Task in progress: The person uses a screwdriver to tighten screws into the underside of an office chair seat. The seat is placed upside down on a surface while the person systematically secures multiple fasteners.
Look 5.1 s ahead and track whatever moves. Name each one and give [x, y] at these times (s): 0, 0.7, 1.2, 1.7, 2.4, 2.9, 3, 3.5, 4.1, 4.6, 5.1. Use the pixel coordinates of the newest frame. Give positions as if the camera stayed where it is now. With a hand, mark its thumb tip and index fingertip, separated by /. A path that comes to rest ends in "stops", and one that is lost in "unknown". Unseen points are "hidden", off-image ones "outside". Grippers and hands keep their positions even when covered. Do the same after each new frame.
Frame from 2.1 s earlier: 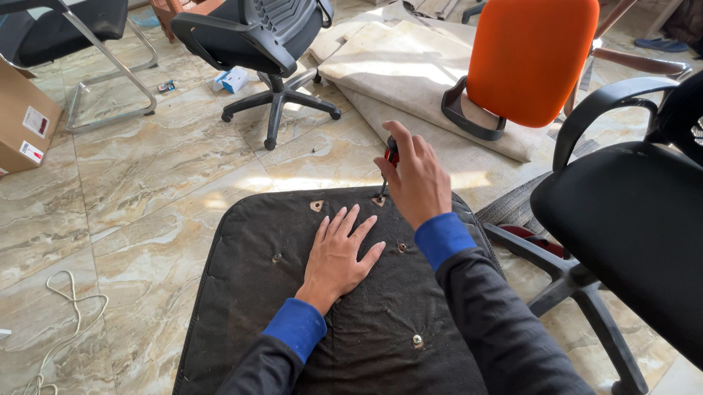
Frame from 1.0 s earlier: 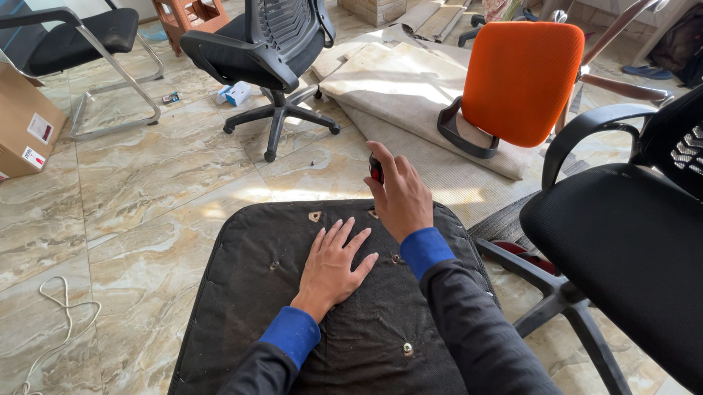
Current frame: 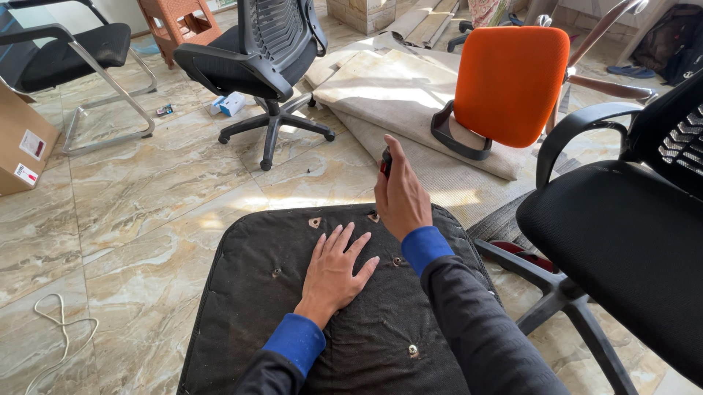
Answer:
red and black screwdriver: [386, 167] [389, 169] [388, 171] [381, 171] [388, 174] [438, 221] [448, 216] [431, 226] [458, 220] [464, 227] [470, 258]
black fabric chair seat: [339, 320] [339, 320] [339, 320] [339, 320] [339, 320] [339, 320] [339, 320] [338, 314] [340, 307] [337, 303] [338, 320]
left hand: [376, 261]/[366, 233] [376, 261]/[366, 234] [376, 261]/[367, 234] [376, 260]/[366, 233] [376, 261]/[367, 233] [366, 252]/[347, 224] [365, 252]/[346, 222] [274, 242]/[240, 225] [260, 250]/[213, 246] [249, 255]/[209, 260] [289, 299]/[275, 261]
right hand: [382, 171]/[390, 136] [386, 170]/[393, 131] [383, 175]/[391, 140] [371, 174]/[378, 140] [373, 176]/[392, 142] [453, 192]/[447, 196] [438, 199]/[436, 206] [421, 228]/[440, 213] [441, 229]/[457, 216] [449, 233]/[467, 221] [450, 248]/[473, 229]

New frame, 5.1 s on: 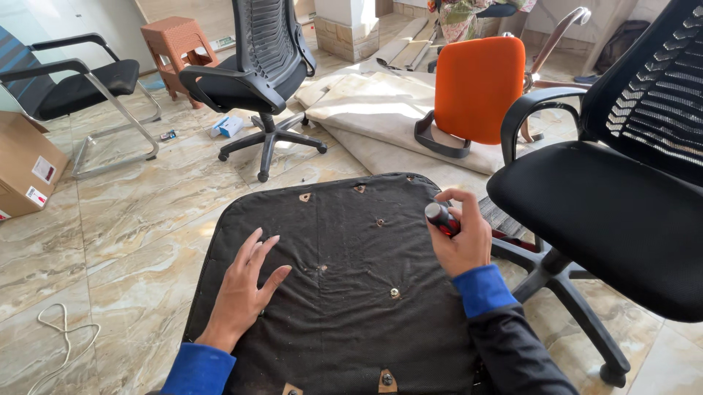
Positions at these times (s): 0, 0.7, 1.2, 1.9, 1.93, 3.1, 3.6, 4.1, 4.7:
red and black screwdriver: [446, 223] [428, 233] [426, 234] [421, 243] [421, 243] [409, 247] [420, 238] stops
left hand: [286, 270]/[274, 239] [402, 354]/[392, 293] [398, 349]/[390, 291] [397, 350]/[391, 291] [397, 350]/[391, 291] [396, 348]/[389, 291] stops
right hand: [429, 215]/[447, 197] [426, 227]/[430, 194] [426, 226]/[427, 196] [448, 233]/[422, 205] [450, 235]/[424, 205] [439, 240]/[407, 221] [440, 236]/[419, 221] [445, 234]/[416, 228] [442, 232]/[401, 237]

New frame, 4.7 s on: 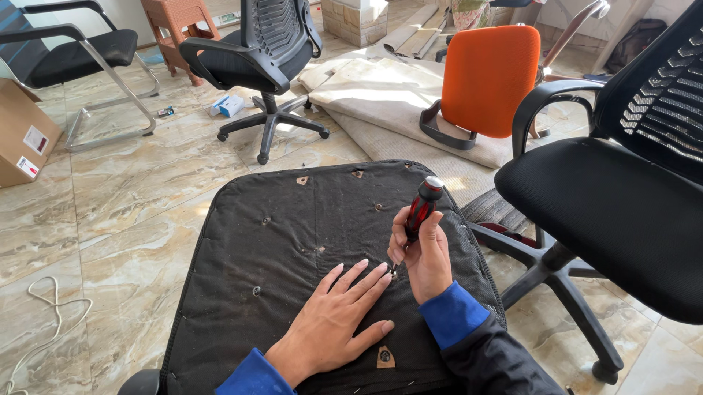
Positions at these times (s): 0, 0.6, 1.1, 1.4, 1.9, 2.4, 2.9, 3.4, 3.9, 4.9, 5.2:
red and black screwdriver: [417, 218] [416, 217] [403, 217] [406, 219] [403, 220] [401, 219] [397, 214] [405, 210] [421, 211] [417, 207] [400, 209]
right hand: [442, 214]/[400, 220] [445, 212]/[404, 212] [425, 215]/[392, 225] [433, 213]/[390, 227] [432, 216]/[392, 225] [422, 219]/[393, 229] [410, 216]/[380, 226] [403, 215]/[391, 217] [435, 209]/[400, 207] [418, 216]/[400, 207] [394, 221]/[396, 216]

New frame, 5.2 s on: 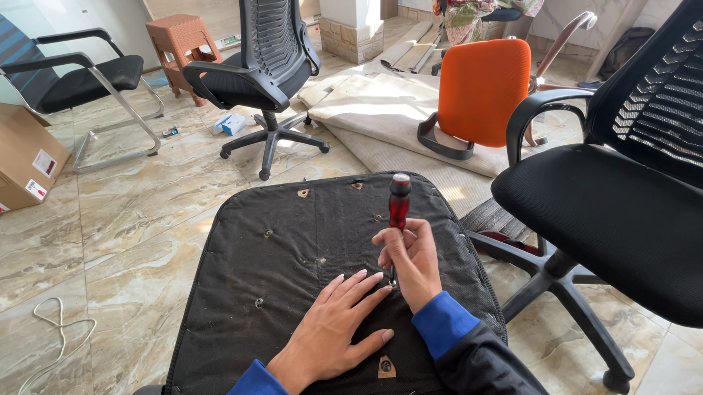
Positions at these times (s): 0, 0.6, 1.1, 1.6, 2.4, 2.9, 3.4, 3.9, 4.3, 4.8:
red and black screwdriver: [398, 219] [405, 220] [402, 218] [400, 220] [406, 215] [404, 218] [413, 219] stops
right hand: [392, 232]/[394, 226] [394, 226]/[394, 218] [395, 222]/[395, 215] [395, 226]/[388, 223] [412, 222]/[399, 213] [419, 220]/[397, 218] [430, 219]/[406, 218] [434, 218]/[406, 222] [429, 220]/[404, 224] [436, 214]/[397, 227]

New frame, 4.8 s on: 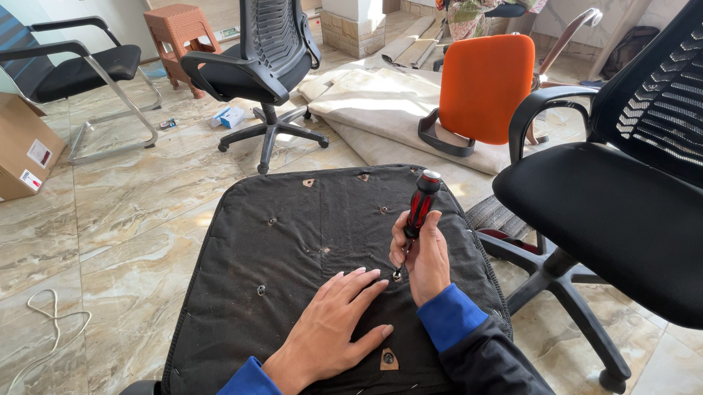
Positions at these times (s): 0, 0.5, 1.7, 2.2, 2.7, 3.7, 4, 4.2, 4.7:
right hand: [439, 210]/[400, 223] [436, 217]/[401, 218] [431, 215]/[394, 215] [427, 216]/[389, 216] [416, 218]/[394, 206] [425, 214]/[394, 211] [419, 218]/[399, 210] [424, 215]/[395, 213] [434, 216]/[395, 210]

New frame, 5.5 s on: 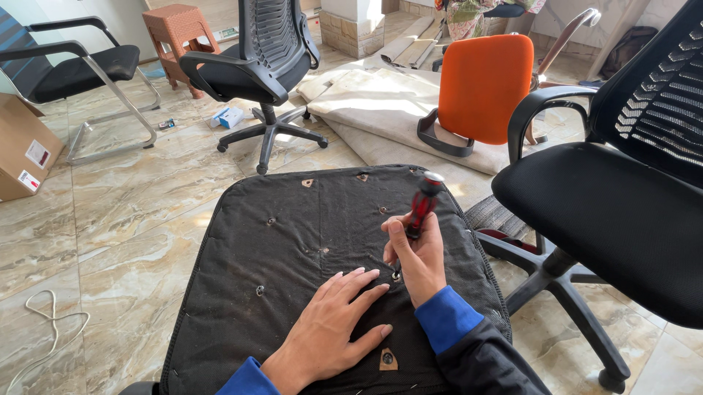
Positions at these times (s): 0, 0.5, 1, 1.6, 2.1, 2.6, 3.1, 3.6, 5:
left hand: [387, 330]/[384, 286] [387, 330]/[384, 286] [388, 330]/[384, 285] [388, 329]/[384, 284] [388, 328]/[385, 284] [388, 327]/[385, 283] [389, 325]/[359, 264] [367, 318]/[360, 268] [368, 318]/[361, 268]
right hand: [400, 221]/[403, 214] [402, 217]/[401, 214] [405, 216]/[400, 213] [406, 217]/[404, 212] [413, 215]/[403, 212] [413, 216]/[402, 208] [425, 215]/[402, 209] [424, 215]/[404, 206] [410, 217]/[404, 213]

